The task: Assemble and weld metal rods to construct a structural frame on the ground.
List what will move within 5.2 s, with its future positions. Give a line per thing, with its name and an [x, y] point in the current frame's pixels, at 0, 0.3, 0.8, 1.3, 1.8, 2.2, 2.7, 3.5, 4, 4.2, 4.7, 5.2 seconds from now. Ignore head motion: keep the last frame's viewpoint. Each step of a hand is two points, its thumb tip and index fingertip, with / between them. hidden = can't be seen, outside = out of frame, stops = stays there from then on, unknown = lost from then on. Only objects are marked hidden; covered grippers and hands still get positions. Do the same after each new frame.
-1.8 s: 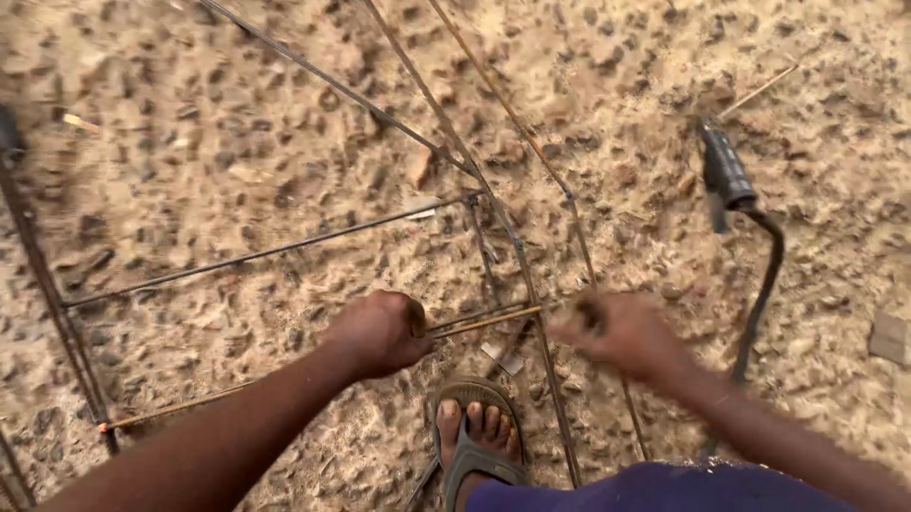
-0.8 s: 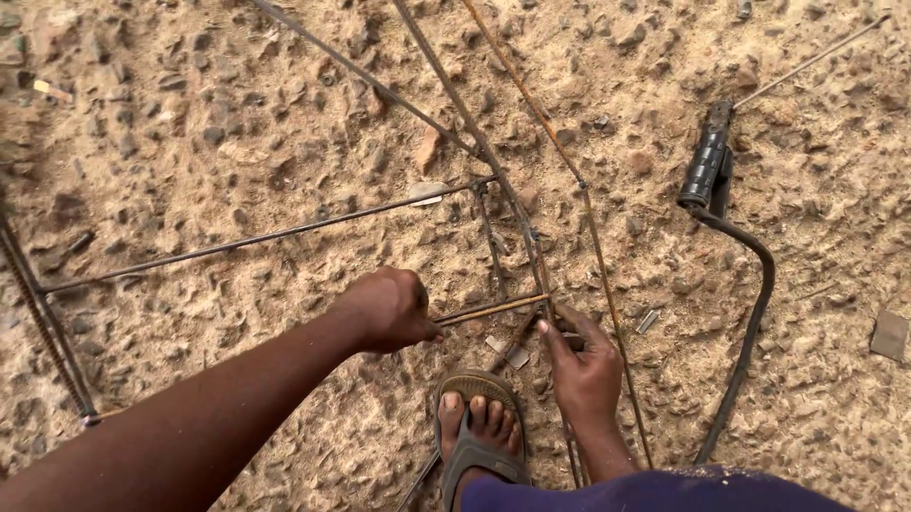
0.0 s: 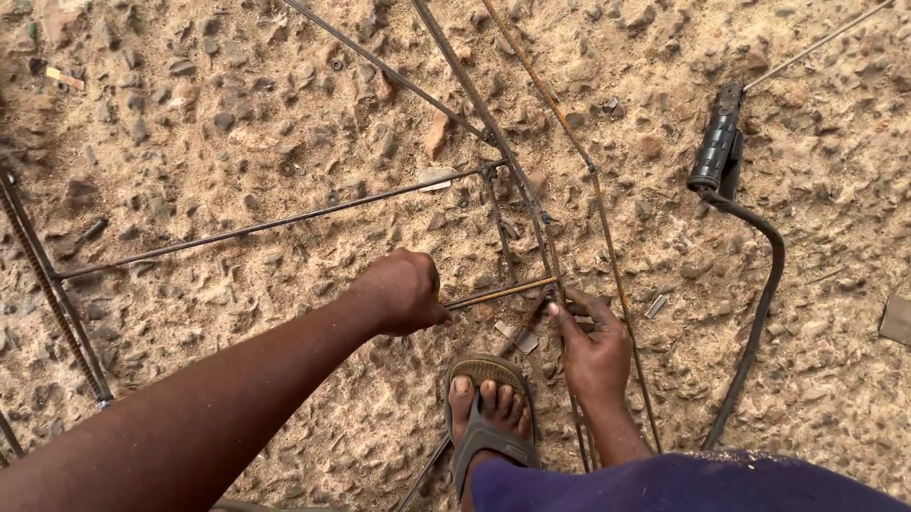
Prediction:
black welding electrode holder: [719, 145] [719, 145] [719, 145] [719, 145] [719, 145] [743, 150] [787, 147] [831, 396] [692, 406] stops
left hand: [450, 320]/[421, 315] [452, 315]/[422, 302] [454, 317]/[427, 309] [456, 322]/[422, 311] [528, 454]/[538, 441] [605, 454]/[606, 432] [575, 445]/[590, 426] [559, 451]/[601, 413] [565, 432]/[595, 401] [549, 444]/[598, 404] stops
right hand: [557, 316]/[567, 301] [556, 310]/[567, 296] [564, 293]/[563, 288] [565, 287]/[562, 282] [806, 209]/[798, 224] [725, 146]/[757, 170] [786, 156]/[813, 145] [829, 423]/[890, 378] [665, 428]/[710, 349] [674, 427]/[713, 350] [670, 421]/[717, 350] [669, 419]/[714, 357]

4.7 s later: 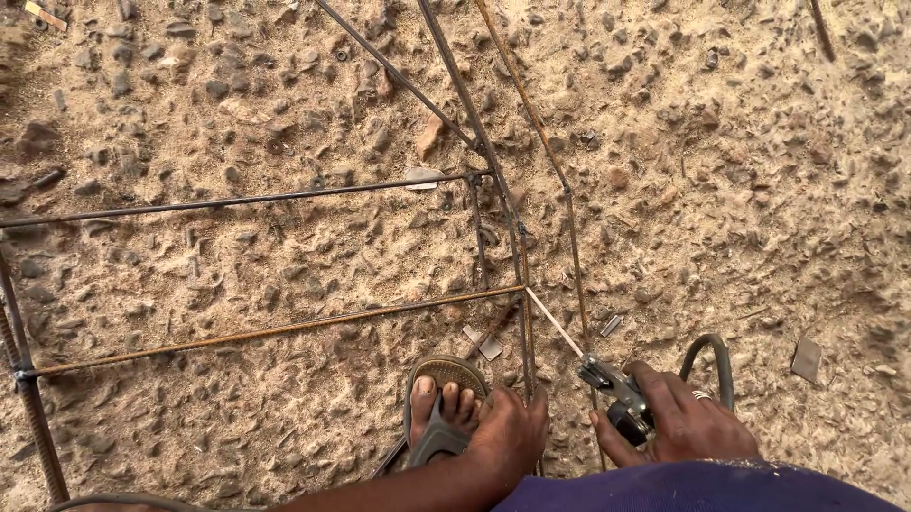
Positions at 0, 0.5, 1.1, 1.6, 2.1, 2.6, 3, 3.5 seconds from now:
left hand: [491, 450]/[534, 412] [492, 450]/[530, 411] [521, 440]/[527, 417] [534, 425]/[523, 412] [527, 440]/[528, 412] [526, 433]/[530, 414] [533, 430]/[526, 414] [516, 436]/[530, 409]

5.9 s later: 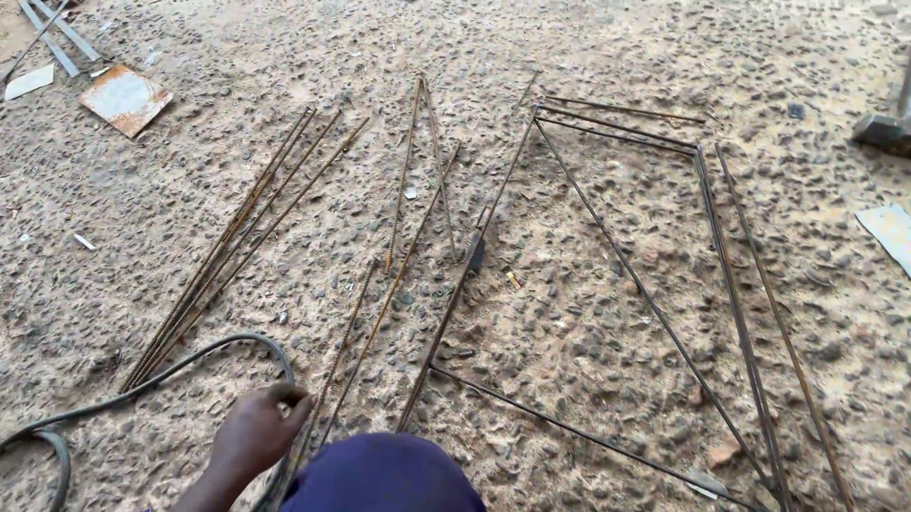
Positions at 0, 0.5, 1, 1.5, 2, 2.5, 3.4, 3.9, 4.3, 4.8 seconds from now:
short rusty metal rod: [406, 174] [406, 174] [382, 189] [522, 395] [720, 246] [779, 486] [700, 461] [706, 463] [732, 451] [718, 486]
left hand: [311, 401]/[302, 402] [405, 271]/[395, 269] [395, 260]/[395, 270] [569, 375]/[575, 377] [638, 470]/[630, 442] [442, 352]/[436, 356] [461, 363]/[451, 362] [454, 354]/[449, 358] [426, 326]/[427, 335] [448, 358]/[446, 357]

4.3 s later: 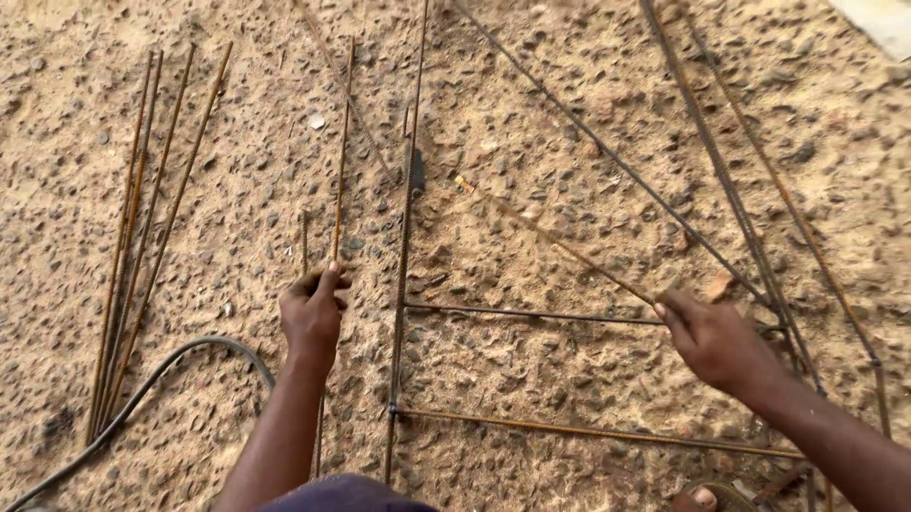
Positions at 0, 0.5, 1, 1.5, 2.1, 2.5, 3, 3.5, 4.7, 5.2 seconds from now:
short rusty metal rod: [648, 302] [643, 340] [624, 333] [619, 331] [612, 319] [611, 320] [609, 321] [609, 322] [583, 318] [581, 317]
left hand: [337, 273]/[344, 281] [378, 295]/[380, 294] [393, 298]/[396, 300] [393, 306]/[393, 303] [391, 308]/[389, 305] [391, 309]/[389, 306] [390, 307]/[389, 306] [387, 308]/[387, 306] [556, 339]/[537, 314] [545, 322]/[532, 323]
right hand: [665, 316]/[663, 312] [637, 349]/[634, 334] [615, 345]/[611, 331] [613, 343]/[608, 327] [611, 331]/[604, 317] [611, 330]/[606, 320] [609, 333]/[603, 321] [605, 333]/[599, 322] [587, 328]/[592, 324] [591, 328]/[589, 313]

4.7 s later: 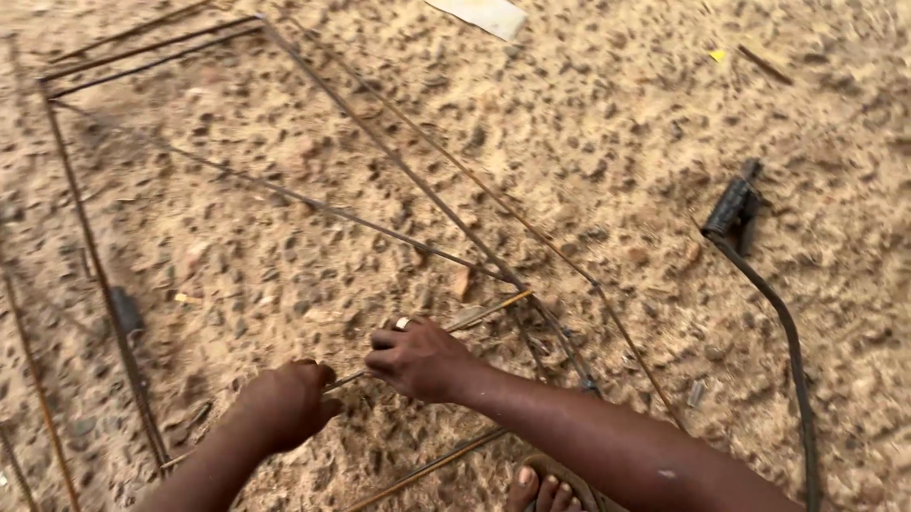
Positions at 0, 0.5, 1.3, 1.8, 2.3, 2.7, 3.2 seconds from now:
black welding electrode holder: [732, 209] [732, 209] [734, 207] [761, 198] [702, 263] [628, 303] [631, 303]
short rusty metal rod: [349, 378] [345, 378] [340, 376] [354, 366] [352, 358] stops
left hand: [342, 405]/[323, 386] [333, 390]/[328, 394] [336, 382]/[333, 383] [348, 370]/[344, 376] [349, 362]/[344, 366] stops
right hand: [368, 379]/[378, 371] [363, 382]/[366, 365] [719, 210]/[736, 216] [766, 197]/[785, 187] [676, 309]/[711, 261] [628, 346]/[640, 273] [627, 344]/[642, 269]

